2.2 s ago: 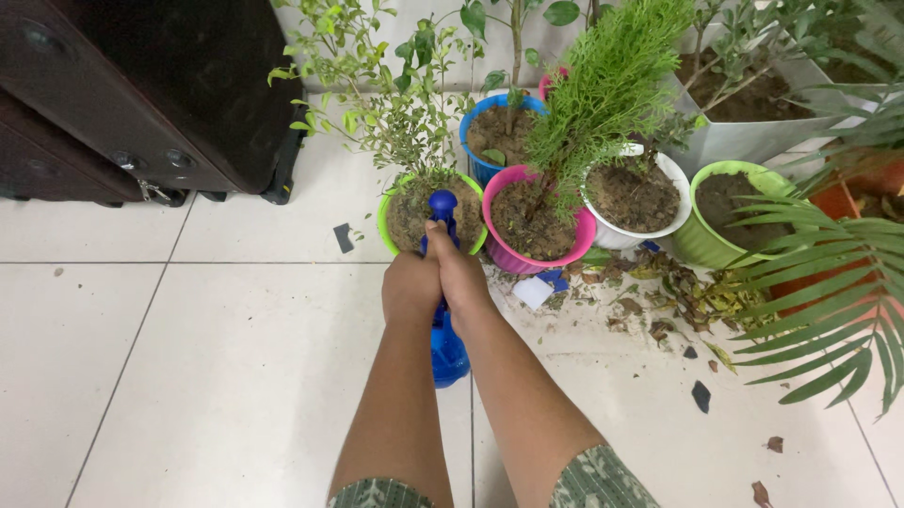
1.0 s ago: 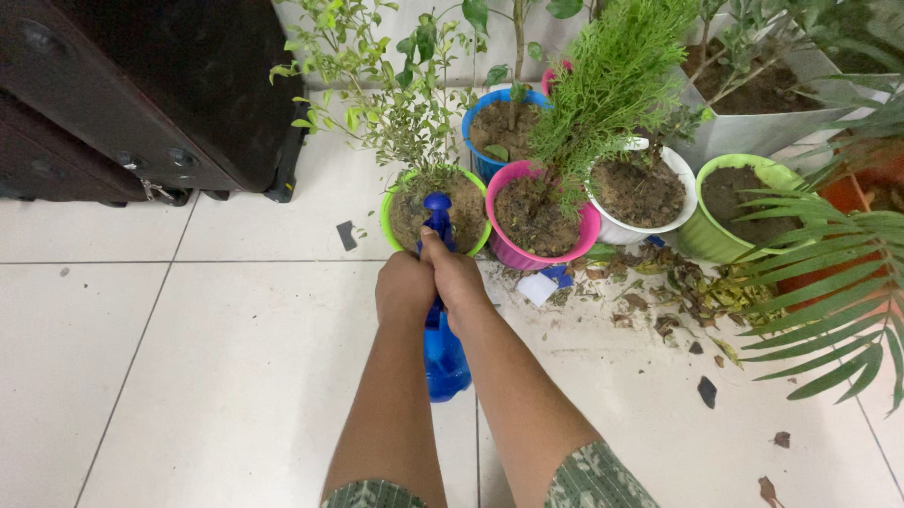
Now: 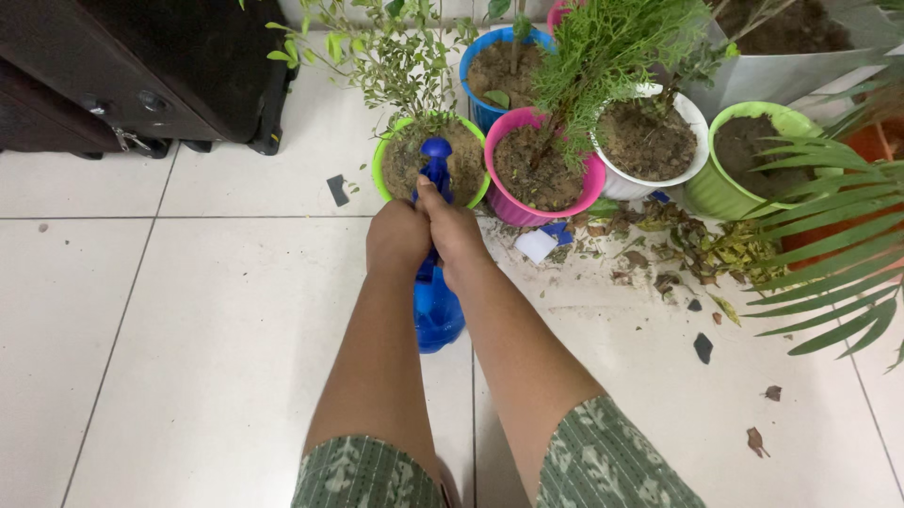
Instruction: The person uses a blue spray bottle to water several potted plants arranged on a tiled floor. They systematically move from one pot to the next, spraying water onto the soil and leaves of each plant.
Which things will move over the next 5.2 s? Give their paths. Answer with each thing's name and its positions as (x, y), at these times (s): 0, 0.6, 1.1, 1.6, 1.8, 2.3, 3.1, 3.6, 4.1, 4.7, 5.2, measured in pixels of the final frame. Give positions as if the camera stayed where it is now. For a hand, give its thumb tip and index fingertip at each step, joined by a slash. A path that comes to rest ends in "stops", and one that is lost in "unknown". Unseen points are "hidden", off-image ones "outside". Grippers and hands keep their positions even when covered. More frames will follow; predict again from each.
blue pump spray bottle: (434, 274) (458, 250) (481, 252) (485, 237) (482, 240) (455, 258) (407, 266) (412, 261) (414, 263) (421, 268) (422, 267)
left hand: (425, 193)/(418, 219) (454, 173)/(452, 161) (489, 182)/(483, 146) (480, 140)/(502, 82) (464, 195)/(489, 151) (445, 174)/(417, 216) (394, 165)/(392, 215) (377, 164)/(397, 219) (376, 162)/(402, 222) (424, 179)/(397, 163) (442, 172)/(433, 157)
right hand: (423, 182)/(414, 209) (491, 183)/(478, 200) (503, 186)/(485, 210) (511, 190)/(489, 208) (509, 184)/(488, 208) (452, 174)/(448, 177) (408, 185)/(398, 213) (398, 205)/(386, 218) (399, 203)/(390, 218) (402, 233)/(393, 249) (411, 229)/(399, 237)

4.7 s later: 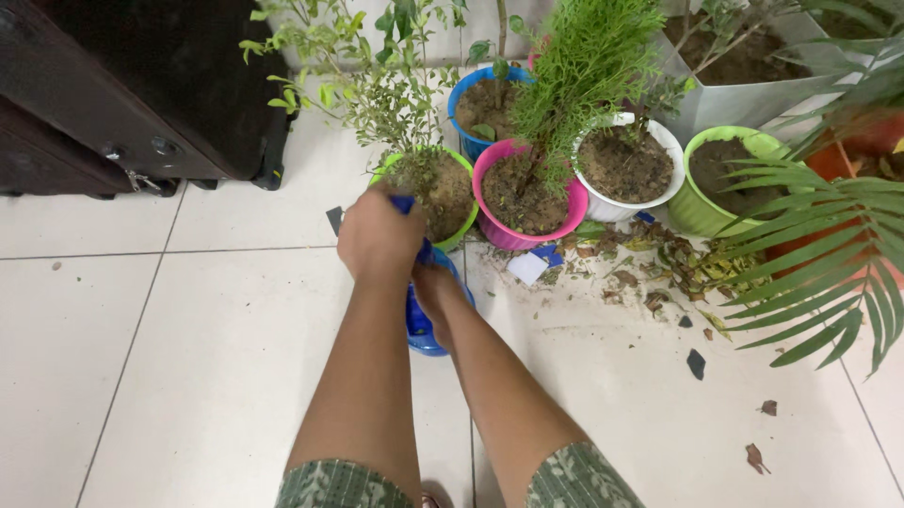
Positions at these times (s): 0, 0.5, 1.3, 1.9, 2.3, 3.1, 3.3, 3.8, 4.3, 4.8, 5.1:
blue pump spray bottle: (421, 294) (422, 292) (410, 296) (407, 305) (407, 305) (404, 304) (407, 310) (408, 307) (414, 298) (414, 290) (417, 301)
left hand: (420, 210)/(395, 196) (436, 204)/(428, 190) (413, 221)/(411, 264) (408, 219)/(409, 273) (410, 221)/(404, 269) (407, 224)/(396, 272) (407, 226)/(395, 275) (407, 227)/(396, 273) (407, 220)/(397, 270) (409, 217)/(399, 261) (414, 218)/(397, 257)
right hand: (403, 261)/(396, 276) (411, 257)/(401, 265) (399, 222)/(393, 244) (398, 224)/(392, 251) (400, 223)/(397, 253) (394, 225)/(386, 253) (392, 229)/(389, 256) (391, 229)/(385, 254) (399, 227)/(393, 252) (403, 223)/(400, 252) (412, 221)/(409, 246)

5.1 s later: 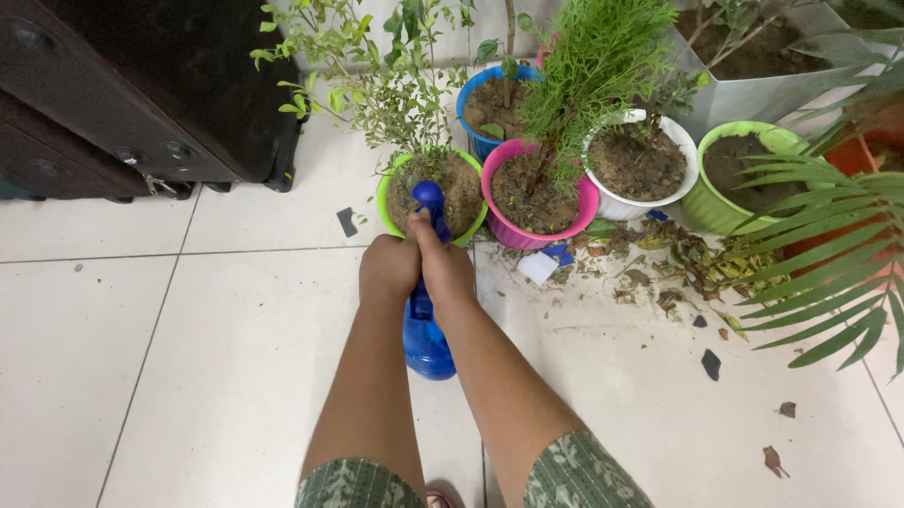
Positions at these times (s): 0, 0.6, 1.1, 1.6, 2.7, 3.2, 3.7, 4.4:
blue pump spray bottle: (424, 299) (436, 297) (441, 286) (442, 282) (483, 174) (473, 168) stops
left hand: (419, 217)/(403, 256) (429, 218)/(416, 246) (427, 206)/(416, 239) (426, 198)/(413, 234) (449, 40)/(456, 111) (456, 40)/(449, 106) (477, 34)/(460, 102) (488, 34)/(457, 90)
right hand: (417, 220)/(415, 245) (432, 211)/(426, 237) (432, 199)/(419, 227) (427, 194)/(420, 221) (464, 77)/(445, 108) (460, 65)/(441, 103) (465, 57)/(452, 91) (479, 56)/(463, 86)

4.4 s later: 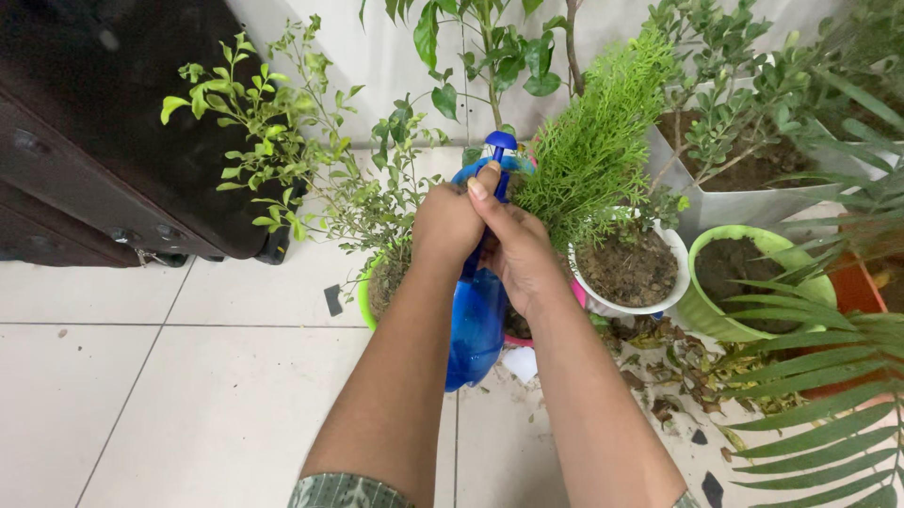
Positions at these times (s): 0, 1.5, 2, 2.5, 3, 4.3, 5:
blue pump spray bottle: (477, 281) (481, 382) (501, 371) (520, 382) (523, 380) (513, 384) (509, 382)
left hand: (494, 169)/(468, 206) (484, 282)/(463, 294) (501, 275)/(482, 308) (524, 287)/(508, 308) (526, 292)/(511, 311) (513, 308)/(497, 320) (512, 301)/(495, 324)
right hand: (485, 193)/(472, 209) (451, 279)/(452, 279) (468, 291)/(467, 300) (498, 296)/(492, 301) (503, 297)/(500, 301) (508, 297)/(496, 309) (502, 299)/(492, 312)

